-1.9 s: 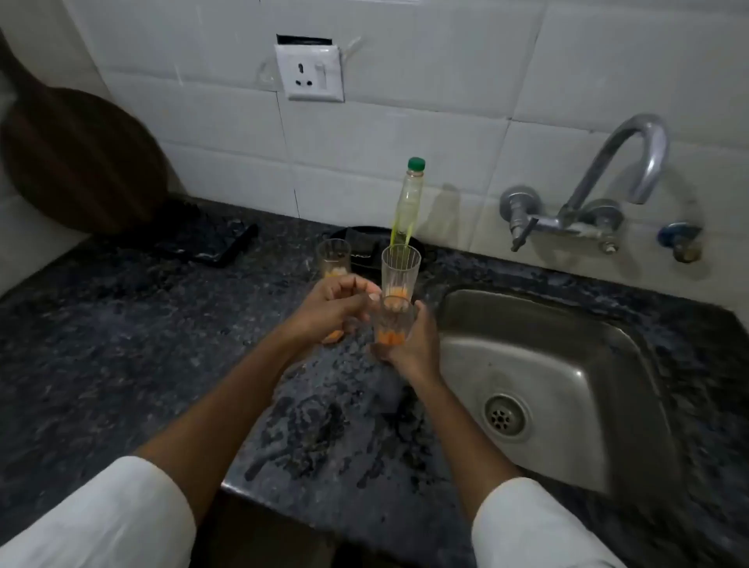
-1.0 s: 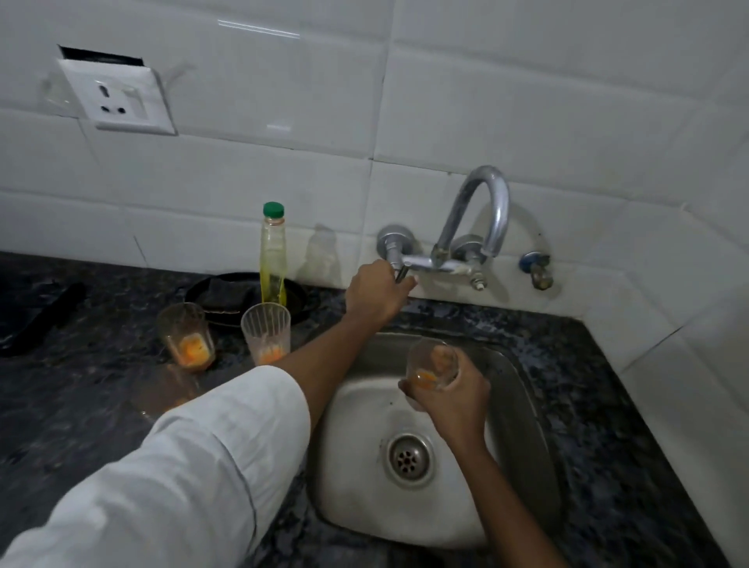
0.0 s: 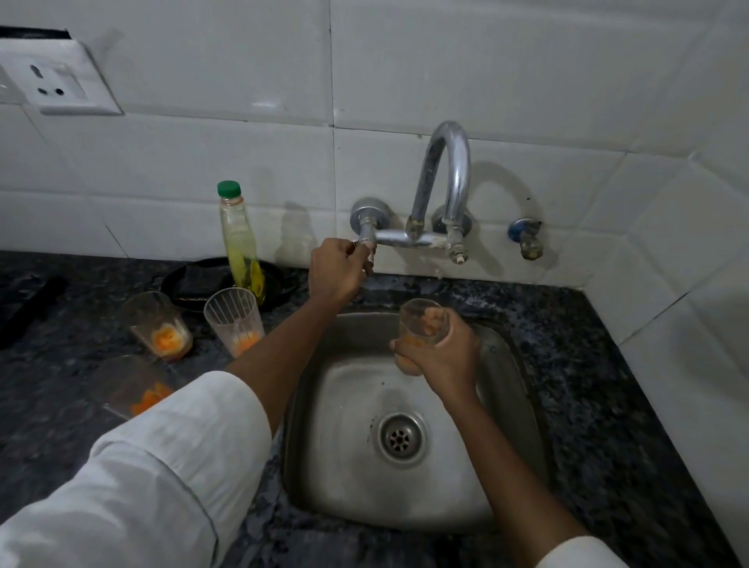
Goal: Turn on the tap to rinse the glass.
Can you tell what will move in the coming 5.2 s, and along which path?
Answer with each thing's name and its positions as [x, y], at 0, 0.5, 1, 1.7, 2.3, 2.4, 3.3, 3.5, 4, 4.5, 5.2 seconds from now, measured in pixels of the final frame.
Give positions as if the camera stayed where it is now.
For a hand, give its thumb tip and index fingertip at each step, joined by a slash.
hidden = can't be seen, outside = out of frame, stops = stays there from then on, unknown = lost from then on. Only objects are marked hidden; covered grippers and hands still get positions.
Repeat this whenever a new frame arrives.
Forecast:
clear drinking glass: [419, 331] [426, 329] [409, 335] [414, 349] [414, 349] [416, 359] [414, 347] [420, 369] [414, 349] [423, 366] [418, 350]
left hand: [369, 239]/[372, 264] [379, 284]/[378, 296] [385, 326]/[415, 337] [408, 330]/[413, 345] [408, 331]/[423, 346] [410, 337]/[423, 358] [410, 341]/[426, 349] [413, 347]/[429, 365] [402, 347]/[419, 355] [413, 349]/[424, 366] [411, 346]/[430, 357]
right hand: [391, 344]/[421, 318] [397, 339]/[428, 320] [429, 348]/[440, 307] [413, 371]/[396, 348] [402, 366]/[389, 351] [411, 376]/[400, 363] [403, 375]/[387, 354] [410, 391]/[409, 380] [400, 362]/[396, 375] [409, 391]/[413, 390] [399, 358]/[392, 370]

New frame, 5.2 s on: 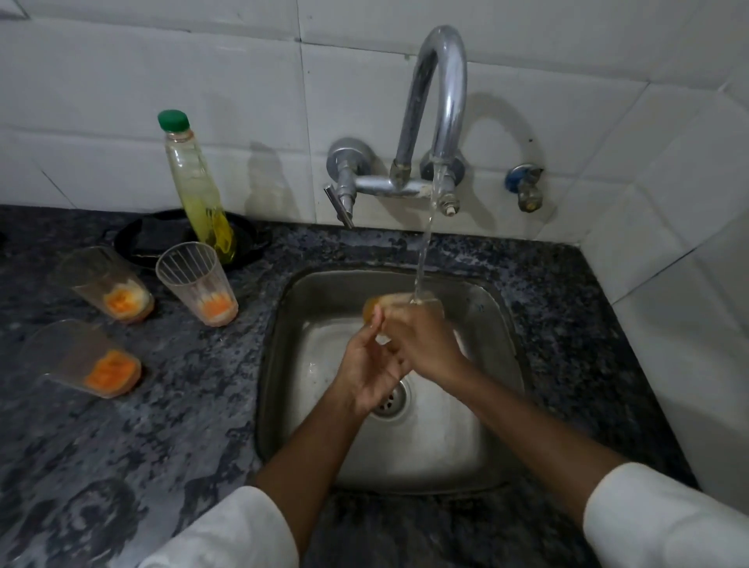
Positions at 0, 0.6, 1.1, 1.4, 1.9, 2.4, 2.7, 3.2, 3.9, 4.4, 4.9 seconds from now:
clear drinking glass: [401, 310] [407, 326] [404, 324] [401, 337] [393, 310] [406, 323] [402, 331] [398, 307] [404, 323] [405, 309] [400, 329]
left hand: [394, 306]/[415, 318] [424, 351]/[406, 313] [390, 313]/[415, 328] [395, 310]/[409, 330] [386, 298]/[405, 308] [392, 311]/[413, 326] [393, 312]/[408, 334] [383, 307]/[400, 316] [390, 300]/[407, 319] [381, 303]/[408, 311] [386, 302]/[412, 325]
right hand: [380, 320]/[372, 333] [419, 338]/[395, 332] [392, 342]/[385, 339] [394, 360]/[387, 347] [377, 331]/[371, 333] [391, 338]/[394, 342] [401, 349]/[400, 341] [388, 331]/[372, 319] [400, 353]/[382, 335] [384, 314]/[383, 325] [394, 356]/[404, 356]

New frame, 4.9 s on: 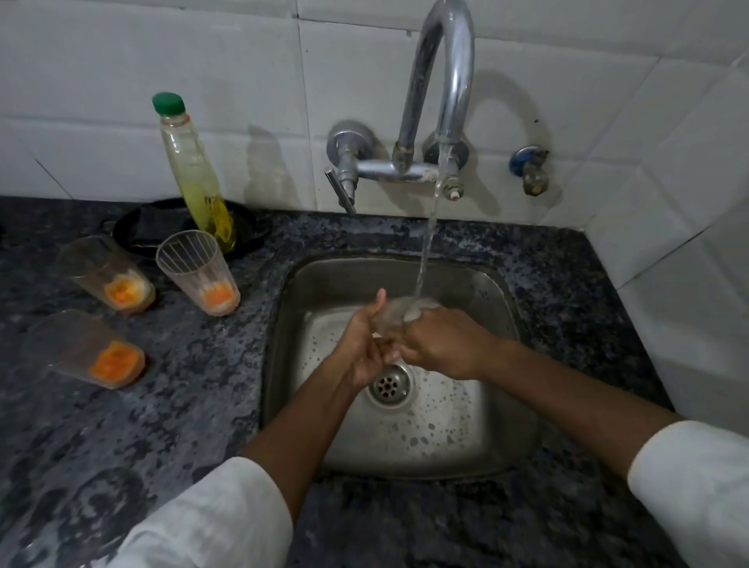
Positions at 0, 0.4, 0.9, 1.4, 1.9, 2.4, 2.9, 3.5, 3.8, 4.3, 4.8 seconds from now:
clear drinking glass: [404, 316] [403, 311] [417, 305] [395, 306] [408, 307] [409, 306] [413, 304] [416, 294] [415, 288] [380, 293] [327, 306]
left hand: [390, 289]/[416, 312] [394, 292]/[412, 310] [438, 329]/[412, 282] [412, 337]/[419, 311] [433, 333]/[429, 295] [428, 339]/[439, 303] [429, 333]/[440, 305] [437, 327]/[416, 292] [433, 335]/[436, 309] [409, 312]/[387, 268] [351, 322]/[328, 272]
right hand: [399, 343]/[409, 343] [399, 340]/[387, 338] [427, 299]/[406, 298] [410, 274]/[415, 294] [418, 273]/[416, 292] [412, 274]/[413, 294] [414, 269]/[423, 292] [411, 262]/[424, 290] [412, 256]/[424, 284] [407, 298]/[394, 306] [367, 218]/[366, 232]

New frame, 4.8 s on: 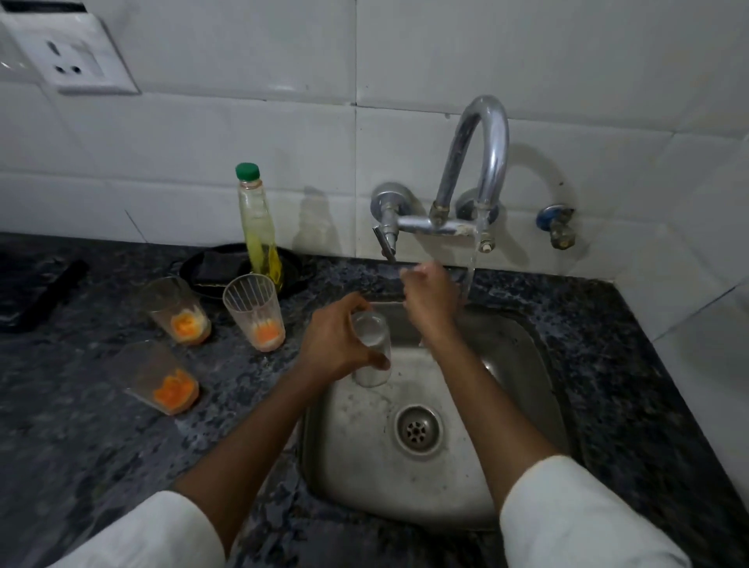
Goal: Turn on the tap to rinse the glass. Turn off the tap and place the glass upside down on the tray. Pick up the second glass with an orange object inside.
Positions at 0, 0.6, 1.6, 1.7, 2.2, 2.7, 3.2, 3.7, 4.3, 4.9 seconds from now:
clear drinking glass: [370, 347] [348, 331] [196, 315] [70, 291] outside outside outside outside outside hidden
clear drinking glass: [157, 379] [157, 379] [157, 379] [157, 379] [157, 379] [157, 379] [157, 379] [157, 379] [280, 366] [465, 344]
left hand: [391, 363]/[371, 315] [377, 344]/[352, 302] [41, 328]/[54, 305] outside outside outside outside [60, 317]/[62, 305] [225, 291]/[229, 281] [415, 222]/[378, 257]
right hand: [408, 267]/[406, 280] [392, 273]/[387, 281] [178, 362]/[189, 294] [38, 343]/[75, 271] outside outside outside [117, 401]/[178, 344] [237, 401]/[273, 368] [442, 361]/[472, 328]

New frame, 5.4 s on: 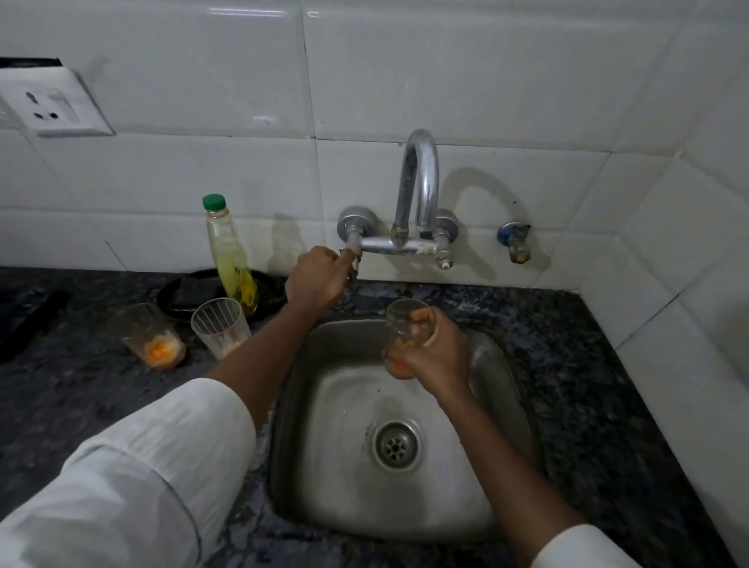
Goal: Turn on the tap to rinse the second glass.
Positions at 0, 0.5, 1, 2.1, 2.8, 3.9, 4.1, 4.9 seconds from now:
left hand: [355, 240]/[347, 281] [340, 246]/[348, 275] [380, 332]/[406, 352] [399, 313]/[418, 327] [404, 326]/[411, 330] [398, 325]/[406, 329] [402, 329]/[414, 335] [420, 364]/[387, 322]
right hand: [384, 351]/[409, 323] [385, 353]/[412, 325] [378, 342]/[411, 318] [389, 349]/[383, 342] [394, 350]/[386, 346] [390, 350]/[382, 342] [388, 349]/[382, 347] [423, 357]/[412, 359]

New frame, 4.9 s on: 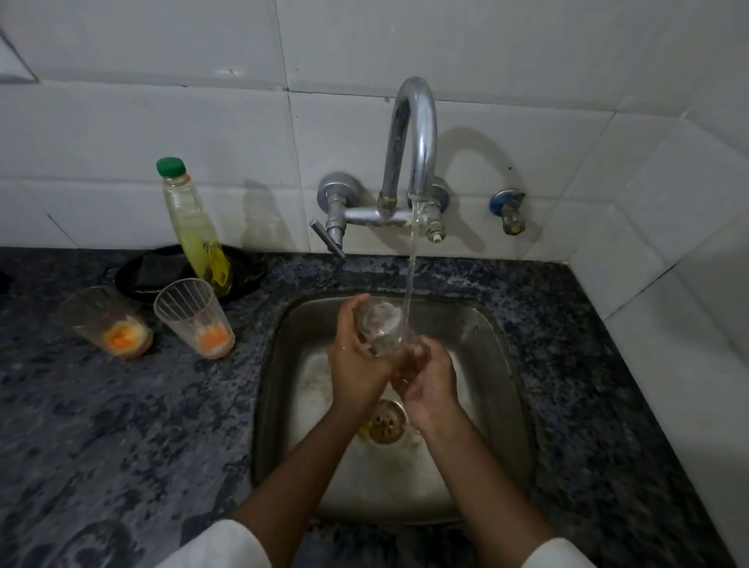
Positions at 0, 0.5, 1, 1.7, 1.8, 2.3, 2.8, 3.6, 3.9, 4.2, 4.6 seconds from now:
clear drinking glass: [386, 328] [399, 336] [394, 333] [390, 346] [383, 323] [394, 334] [392, 322] [395, 328] [407, 336] [400, 344] [403, 320]
left hand: [413, 346]/[375, 302] [381, 321]/[397, 334] [387, 315]/[403, 328] [392, 320]/[407, 337] [383, 321]/[403, 327] [393, 318]/[399, 331] [382, 316]/[404, 325] [391, 317]/[403, 321] [423, 347]/[391, 309] [399, 380]/[411, 334] [422, 357]/[394, 314]
right hand: [414, 337]/[403, 340] [397, 365]/[380, 353] [383, 357]/[369, 353] [384, 356]/[392, 360] [380, 333]/[375, 342] [401, 365]/[386, 346] [380, 332]/[378, 344] [396, 330]/[384, 327] [430, 338]/[405, 340] [413, 298]/[406, 309] [418, 304]/[410, 325]

